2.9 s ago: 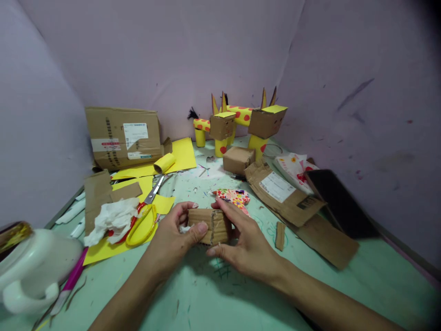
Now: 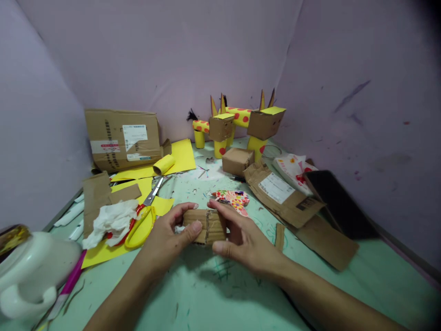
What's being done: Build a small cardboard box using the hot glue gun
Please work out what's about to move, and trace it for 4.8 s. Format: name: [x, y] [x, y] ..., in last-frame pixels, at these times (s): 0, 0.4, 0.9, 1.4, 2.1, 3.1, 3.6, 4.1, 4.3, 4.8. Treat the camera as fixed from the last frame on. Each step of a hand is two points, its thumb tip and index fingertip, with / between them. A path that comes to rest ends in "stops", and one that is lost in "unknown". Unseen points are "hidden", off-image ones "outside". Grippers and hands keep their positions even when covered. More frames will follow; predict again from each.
small white tissue scrap: [179, 229] [182, 233] [183, 232] [187, 233] stops
right hand: [208, 246]/[206, 203] [211, 235]/[208, 209] [213, 227]/[213, 202] [218, 225]/[215, 206] stops

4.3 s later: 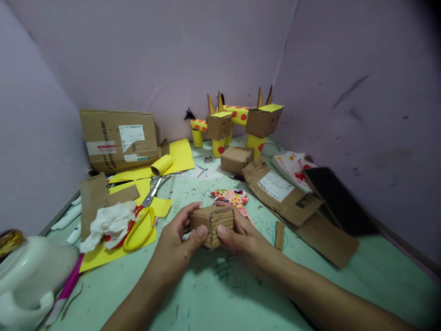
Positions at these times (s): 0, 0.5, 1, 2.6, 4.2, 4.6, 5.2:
small white tissue scrap: [187, 236] [186, 236] [187, 236] [187, 237] [186, 247] stops
left hand: [209, 223]/[201, 206] [208, 223]/[201, 206] [209, 223]/[201, 206] [209, 223]/[202, 206] [202, 237]/[196, 217] [201, 241]/[194, 217] [204, 227]/[198, 214]
right hand: [217, 226]/[215, 206] [218, 226]/[216, 206] [218, 226]/[216, 205] [218, 227]/[215, 205] [222, 242]/[210, 207] [224, 241]/[209, 207] [217, 232]/[211, 208]

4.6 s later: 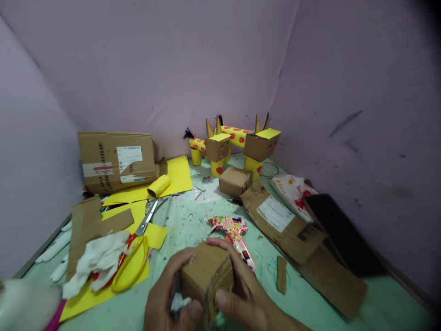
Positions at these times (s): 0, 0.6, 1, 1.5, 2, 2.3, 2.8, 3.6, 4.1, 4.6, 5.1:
small cardboard box: [207, 276] [207, 271] [207, 271] [210, 271] [206, 269] [204, 266] [199, 269] [201, 270] [201, 269] [202, 267] [201, 261]
small white tissue scrap: [179, 302] [180, 295] [180, 295] [182, 291] hidden hidden hidden hidden hidden hidden hidden
left hand: [198, 296]/[191, 256] [201, 275]/[195, 251] [198, 275]/[193, 251] [202, 270]/[194, 249] [204, 278]/[196, 248] [205, 274]/[195, 241] [206, 280]/[196, 239] [208, 285]/[197, 239] [208, 279]/[193, 235] [209, 277]/[194, 235] [205, 267]/[192, 228]
right hand: [222, 304]/[207, 245] [216, 280]/[209, 242] [215, 281]/[209, 242] [217, 273]/[210, 242] [212, 272]/[207, 242] [208, 277]/[205, 247] [207, 285]/[200, 254] [209, 286]/[202, 255] [213, 282]/[202, 255] [212, 275]/[203, 254] [213, 259]/[203, 248]

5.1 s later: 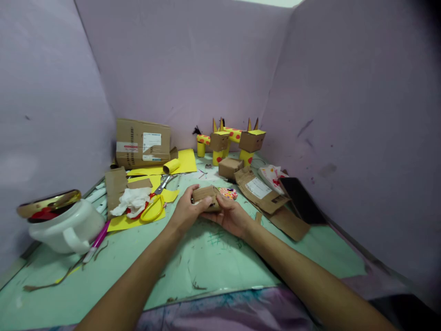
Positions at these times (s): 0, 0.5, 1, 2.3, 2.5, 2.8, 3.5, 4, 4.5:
small cardboard box: [206, 199] [212, 197] [210, 201] [212, 199] [214, 202] [215, 201] [214, 195] stops
small white tissue scrap: hidden hidden hidden hidden hidden hidden [172, 200] [187, 199] hidden
left hand: [210, 195]/[200, 185] [210, 206]/[205, 183] [208, 206]/[199, 190] [206, 204]/[194, 188] [209, 206]/[200, 191] [210, 206]/[203, 192] [186, 192]/[181, 190] [189, 192]/[189, 201] [186, 185]/[176, 206]
right hand: [214, 195]/[208, 192] [219, 191]/[204, 195] [217, 201]/[221, 186] [213, 215]/[219, 181] [210, 220]/[210, 191] [212, 215]/[211, 193] [224, 199]/[213, 191] [222, 204]/[211, 191] [220, 205]/[210, 192]

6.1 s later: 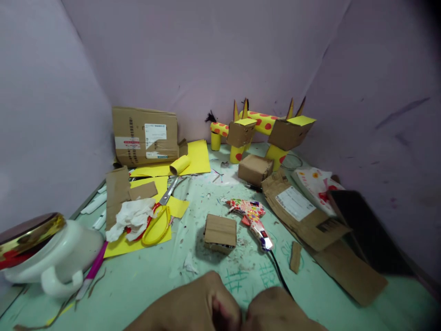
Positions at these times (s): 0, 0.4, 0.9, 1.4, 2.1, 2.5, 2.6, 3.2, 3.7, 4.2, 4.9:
small cardboard box: [220, 234] [220, 234] [221, 235] [226, 243] [230, 245] [223, 237] [224, 237] [225, 236] [231, 242] [236, 251] [240, 254]
left hand: outside [197, 236]/[193, 209] [222, 247]/[207, 212] [228, 255]/[224, 231] [227, 257]/[225, 233] [217, 249]/[214, 218] [218, 249]/[219, 222] [212, 248]/[210, 217] [216, 252]/[216, 225] [219, 247]/[217, 227] [219, 244]/[216, 226]
right hand: outside [286, 227]/[285, 257] [227, 258]/[234, 215] [232, 257]/[234, 240] [233, 258]/[236, 246] [236, 255]/[235, 218] [235, 252]/[236, 228] [233, 254]/[231, 233] [230, 266]/[231, 244] [226, 279]/[230, 255] [226, 272]/[226, 239]

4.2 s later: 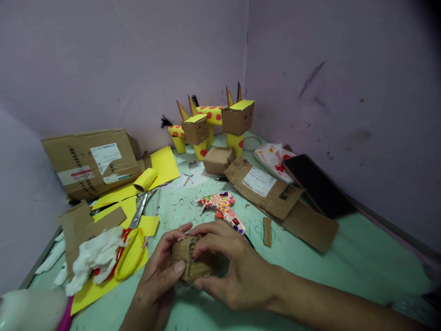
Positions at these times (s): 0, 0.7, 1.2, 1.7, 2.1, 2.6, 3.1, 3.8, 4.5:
left hand: [182, 258]/[182, 236] [181, 255]/[182, 236] [181, 256]/[182, 235] [186, 262]/[186, 236] [186, 264]/[187, 237] [185, 267]/[185, 239] [182, 264]/[186, 239] [186, 266]/[185, 241] [187, 266]/[185, 240]
right hand: [197, 287]/[192, 263] [197, 279]/[189, 246] [197, 282]/[182, 236] [200, 268]/[184, 240] [199, 267]/[186, 240] [199, 268]/[188, 240] [193, 300]/[184, 238] [189, 297]/[182, 236] [194, 293]/[184, 234]

